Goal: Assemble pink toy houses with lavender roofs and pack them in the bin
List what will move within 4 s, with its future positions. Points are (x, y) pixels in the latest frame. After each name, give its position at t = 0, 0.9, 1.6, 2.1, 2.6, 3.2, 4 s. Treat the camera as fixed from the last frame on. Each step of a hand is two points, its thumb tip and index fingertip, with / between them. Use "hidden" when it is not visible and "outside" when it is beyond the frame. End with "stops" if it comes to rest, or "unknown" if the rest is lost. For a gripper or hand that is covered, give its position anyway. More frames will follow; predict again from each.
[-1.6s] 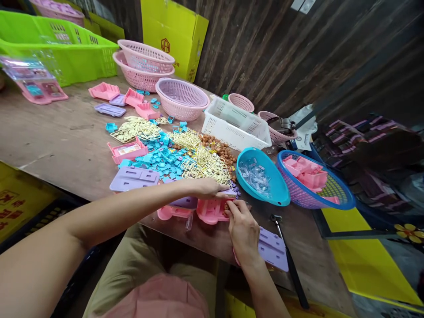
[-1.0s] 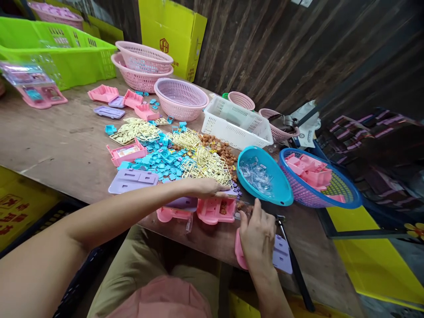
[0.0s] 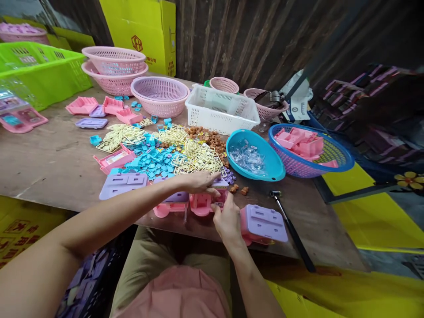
pink toy house with lavender roof: (209, 199) (221, 209) (215, 207) stops
small brown toy figure: (244, 190) (245, 191) (211, 202) (198, 197) (188, 194) (181, 197) hidden
left hand: (221, 195)/(219, 182) (227, 220)/(232, 193) (182, 194)/(190, 176) (183, 189)/(187, 176) (183, 189)/(188, 176) (174, 189)/(183, 176) (183, 190)/(182, 180)
right hand: (216, 204)/(221, 194) (255, 193)/(246, 188) (217, 204)/(212, 203) (199, 194)/(194, 195) (196, 197)/(189, 198) (180, 204)/(183, 193) (182, 202)/(191, 182)

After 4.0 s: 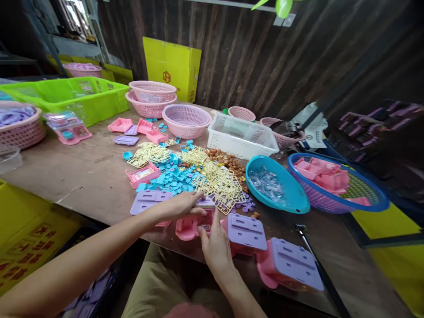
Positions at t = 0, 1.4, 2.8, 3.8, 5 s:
pink toy house with lavender roof: (245, 235) (245, 235) (245, 235) (245, 235) (230, 233)
pink toy house with lavender roof: (195, 219) (203, 222) (203, 222) (203, 222) (197, 223)
pink toy house with lavender roof: (152, 206) (151, 209) (142, 203) (143, 214) (154, 207)
small brown toy figure: hidden (155, 214) (147, 204) hidden hidden
left hand: (207, 213)/(205, 202) (151, 208)/(157, 188) (141, 198)/(148, 182) (144, 212)/(152, 189) (196, 227)/(201, 202)
right hand: (205, 226)/(213, 205) (157, 219)/(147, 214) (162, 207)/(164, 196) (151, 230)/(158, 203) (225, 223)/(233, 207)

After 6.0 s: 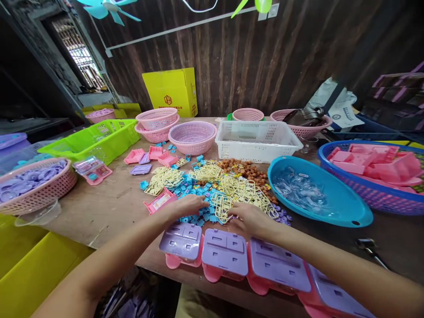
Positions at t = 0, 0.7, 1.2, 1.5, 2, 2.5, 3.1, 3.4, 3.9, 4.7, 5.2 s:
pink toy house with lavender roof: (335, 296) (335, 296) (335, 296) (335, 296) (335, 296) (335, 296) (345, 285) (346, 285) (349, 284) (392, 316) (366, 315)
small blue plastic piece: hidden hidden (265, 217) (320, 250) outside outside (337, 300) (336, 295) (333, 298) outside outside
left hand: (198, 213)/(207, 209) (202, 205)/(205, 206) (235, 207)/(230, 205) (324, 246)/(316, 240) (331, 242)/(329, 246) (353, 282)/(343, 249) (358, 288)/(350, 252) (356, 287)/(349, 251) (359, 291)/(349, 251) outside/(382, 288) (268, 271)/(283, 247)
right hand: (234, 220)/(229, 219) (213, 218)/(213, 215) (263, 216)/(256, 207) (326, 250)/(306, 234) outside outside (354, 311)/(333, 306) (346, 303)/(330, 303) (344, 305)/(327, 303) (389, 278)/(374, 274) (317, 252)/(312, 245)

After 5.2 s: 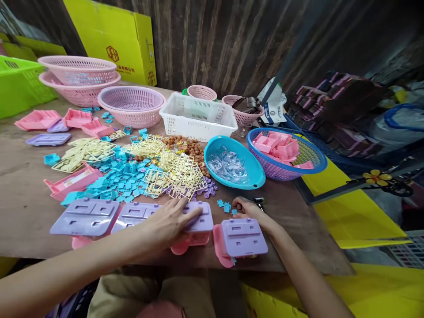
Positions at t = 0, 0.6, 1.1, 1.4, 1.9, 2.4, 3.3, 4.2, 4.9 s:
pink toy house with lavender roof: (195, 224) (192, 218) (189, 219) (189, 218) (194, 228) (198, 231) stops
pink toy house with lavender roof: (136, 219) (136, 219) (136, 219) (136, 219) (136, 219) (146, 227) (149, 215) (150, 215) (152, 213)
small blue plastic piece: (235, 211) (231, 222) (190, 223) (187, 224) (189, 236) (192, 249) stops
small blue plastic piece: hidden hidden hidden hidden hidden (227, 206) (151, 220) (142, 221) (144, 232)
left hand: (183, 230)/(200, 210) (196, 207)/(201, 193) (187, 212)/(202, 205) (191, 212)/(199, 200) (201, 227)/(206, 203) (149, 237)/(166, 209) (157, 202)/(167, 191) (153, 206)/(167, 198) (155, 204)/(165, 198)
right hand: (230, 210)/(229, 206) (227, 220)/(228, 223) (188, 223)/(186, 230) (185, 223)/(183, 225) (223, 211)/(223, 218) (229, 213)/(223, 210) (145, 223)/(148, 212) (139, 221)/(140, 228) (143, 221)/(140, 224)

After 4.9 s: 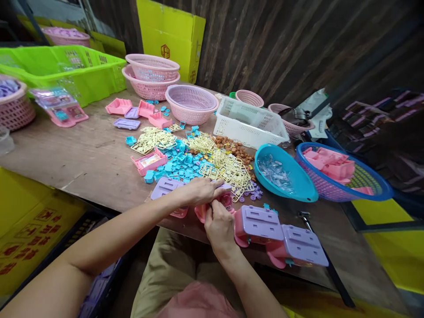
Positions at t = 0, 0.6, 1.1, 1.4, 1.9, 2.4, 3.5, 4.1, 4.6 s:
pink toy house with lavender roof: (214, 201) (222, 210) stops
pink toy house with lavender roof: (168, 194) (168, 194) (175, 197) (175, 200) (174, 201) (176, 201) (183, 197) stops
small blue plastic piece: hidden (274, 211) (291, 208) (185, 205) (172, 203) hidden (170, 216) (170, 216) hidden
blue toy furniture piece: hidden hidden hidden hidden hidden hidden hidden (343, 240) (311, 255)
left hand: (221, 194)/(224, 191) (199, 210)/(211, 190) (185, 192)/(186, 177) (185, 186)/(186, 176) (186, 186)/(187, 176) (186, 187)/(188, 178) (151, 180)/(154, 178) (249, 187)/(253, 189) (282, 235)/(294, 219)
right hand: (210, 206)/(205, 208) (276, 217)/(273, 211) (276, 211)/(284, 215) (187, 206)/(186, 214) (172, 203)/(171, 211) (168, 205)/(167, 203) (176, 169)/(174, 169) (341, 244)/(335, 233) (310, 260)/(307, 249)

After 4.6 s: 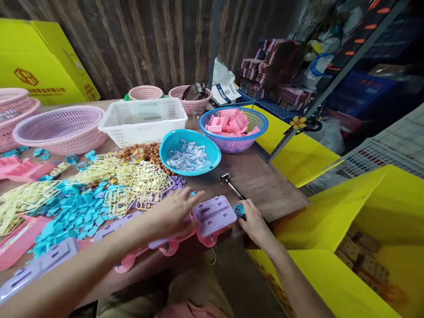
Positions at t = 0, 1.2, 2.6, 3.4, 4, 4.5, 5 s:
pink toy house with lavender roof: (215, 219) (229, 203) (226, 198) (229, 206) (231, 202) stops
pink toy house with lavender roof: (171, 237) (171, 237) (171, 237) (171, 237) (171, 237) (172, 227) (167, 227)
blue toy furniture piece: (240, 210) (236, 213) (229, 198) (229, 209) hidden hidden hidden
blue toy furniture piece: hidden hidden hidden hidden (167, 198) (167, 197) (160, 249)
left hand: (195, 219)/(204, 195) (215, 203)/(212, 190) (222, 204)/(210, 191) (231, 217)/(219, 198) (189, 258)/(191, 232) (164, 243)/(172, 225) (170, 256)/(170, 231)
right hand: (241, 215)/(236, 207) (228, 218)/(230, 208) (226, 211)/(225, 202) (232, 208)/(241, 185) (187, 190)/(182, 188) (164, 196)/(169, 194) (181, 244)/(164, 239)

